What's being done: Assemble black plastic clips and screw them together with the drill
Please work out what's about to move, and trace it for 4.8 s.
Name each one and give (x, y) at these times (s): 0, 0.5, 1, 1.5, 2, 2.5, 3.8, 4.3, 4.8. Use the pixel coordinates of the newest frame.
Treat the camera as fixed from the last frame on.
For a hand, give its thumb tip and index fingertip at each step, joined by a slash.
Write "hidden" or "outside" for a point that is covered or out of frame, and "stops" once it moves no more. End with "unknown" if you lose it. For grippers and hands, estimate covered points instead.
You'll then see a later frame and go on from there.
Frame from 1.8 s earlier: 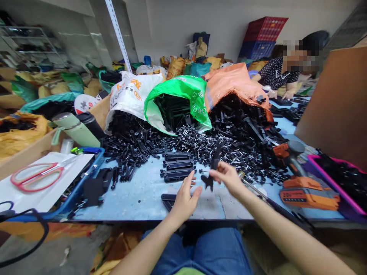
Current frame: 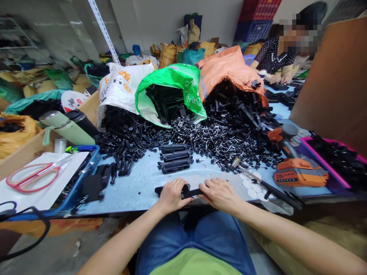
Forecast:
black clip body with ball stem: (172, 191) (179, 187) (179, 187) (179, 187) (181, 186) (182, 188) (178, 192) (175, 191) (172, 193)
flat black clip lever: (195, 192) (204, 189) (205, 190) (209, 188) (211, 187) (214, 189) (211, 193) (206, 193) (202, 194)
left hand: (201, 200)/(197, 188) (172, 150)/(177, 148) (184, 134)/(185, 132) (173, 145)/(174, 144) (193, 140)/(190, 138) (182, 151)/(183, 148) (175, 202)/(175, 190) (170, 201)/(170, 188) (165, 200)/(166, 187)
right hand: (208, 197)/(212, 192) (215, 195)/(216, 189) (208, 165)/(205, 165) (207, 182)/(205, 177) (205, 193)/(202, 181) (209, 195)/(205, 184) (207, 203)/(203, 191) (201, 202)/(198, 190) (197, 200)/(194, 188)

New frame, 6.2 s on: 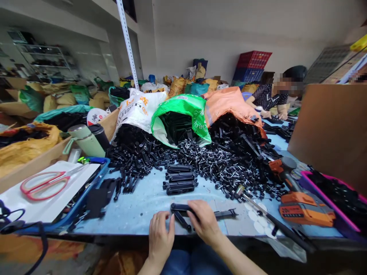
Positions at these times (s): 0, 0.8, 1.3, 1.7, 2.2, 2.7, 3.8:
black clip body with ball stem: (182, 209) (183, 210) (181, 213) (181, 215) (178, 217) (178, 219) hidden
left hand: (181, 221)/(180, 219) (189, 220)/(187, 227) (192, 222)/(189, 230) (190, 224)/(186, 229) (189, 225)/(186, 232) (191, 226)/(186, 230) (202, 263)/(216, 235)
right hand: (201, 218)/(197, 206) (191, 212)/(180, 200) (192, 214)/(180, 201) (191, 216)/(179, 202) (193, 217)/(180, 203) (194, 219)/(184, 206) (216, 218)/(206, 206)

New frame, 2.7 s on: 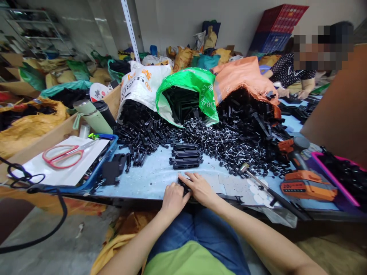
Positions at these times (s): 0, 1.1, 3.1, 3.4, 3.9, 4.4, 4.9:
black clip body with ball stem: (186, 186) hidden (188, 171) stops
black clip body: hidden hidden (218, 165) (210, 178) (209, 174) (207, 182) (198, 176)
black ball-end stem: hidden hidden (174, 145) (199, 168) (203, 171) (195, 186) (196, 195)
left hand: (197, 192)/(192, 195) (210, 217)/(222, 198) (185, 145)/(183, 145) (208, 171)/(210, 164) (209, 176)/(213, 165) (203, 191)/(204, 177) (206, 181)/(215, 176)
right hand: (200, 186)/(191, 175) (222, 185)/(214, 175) (224, 151)/(217, 152) (216, 166)/(210, 160) (213, 181)/(212, 165) (244, 143)/(242, 139) (264, 140)/(272, 135)

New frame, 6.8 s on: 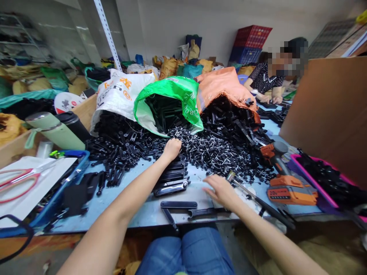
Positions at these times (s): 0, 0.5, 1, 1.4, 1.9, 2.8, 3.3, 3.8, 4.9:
orange cordless drill: (285, 173) (285, 173) (285, 173) (285, 173) (285, 173) (285, 173) (276, 169) (263, 164) (153, 158)
black ball-end stem: (170, 219) (170, 219) (167, 224) (168, 227) hidden hidden hidden hidden hidden
flat black clip lever: (209, 212) (209, 212) (209, 212) (209, 212) (197, 224) hidden hidden hidden hidden
batch of assembled black clips: (172, 176) (172, 176) (172, 176) (172, 176) (172, 176) (164, 188) (159, 189) (139, 202) (139, 202)
left hand: (189, 147)/(190, 149) (164, 203)/(168, 202) (168, 212)/(175, 204) (174, 215)/(180, 203) (199, 232)/(197, 207) (193, 190)/(184, 173) (182, 169)/(176, 160) (191, 175)/(181, 162) (188, 177)/(177, 162)
right hand: (212, 191)/(212, 185) (203, 154)/(203, 154) (206, 188)/(206, 187) (205, 210)/(203, 213) (211, 225)/(214, 210) (288, 170)/(304, 165) unknown

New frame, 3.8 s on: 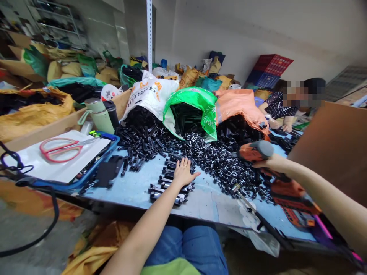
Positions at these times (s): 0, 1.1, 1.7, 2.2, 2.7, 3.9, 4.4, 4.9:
orange cordless drill: (275, 177) (178, 152) (175, 165) (168, 176) hidden (208, 161) (208, 171) (204, 183)
left hand: (208, 175)/(199, 162) (206, 176)/(196, 161) (200, 199)/(193, 179) (200, 201)/(193, 181) (197, 198)/(191, 181) (192, 169)/(192, 160) (196, 195)/(190, 177) (186, 210)/(185, 186)
right hand: (262, 163)/(262, 162) (187, 159)/(189, 160) (184, 175)/(186, 174) (178, 187)/(181, 183) unknown

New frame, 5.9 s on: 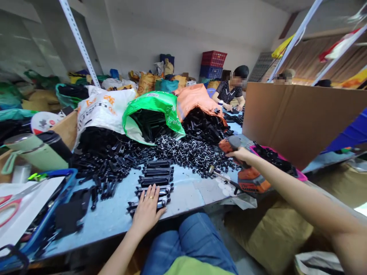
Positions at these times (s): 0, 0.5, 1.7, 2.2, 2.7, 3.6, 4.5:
batch of assembled black clips: (154, 188) (154, 188) (151, 218) outside outside hidden hidden
left hand: (173, 209)/(168, 189) (153, 207)/(150, 203) unknown
right hand: (236, 158)/(238, 159) (245, 145)/(253, 146) (151, 206)/(152, 196) outside outside (158, 185)/(157, 185) (172, 150)/(173, 141)

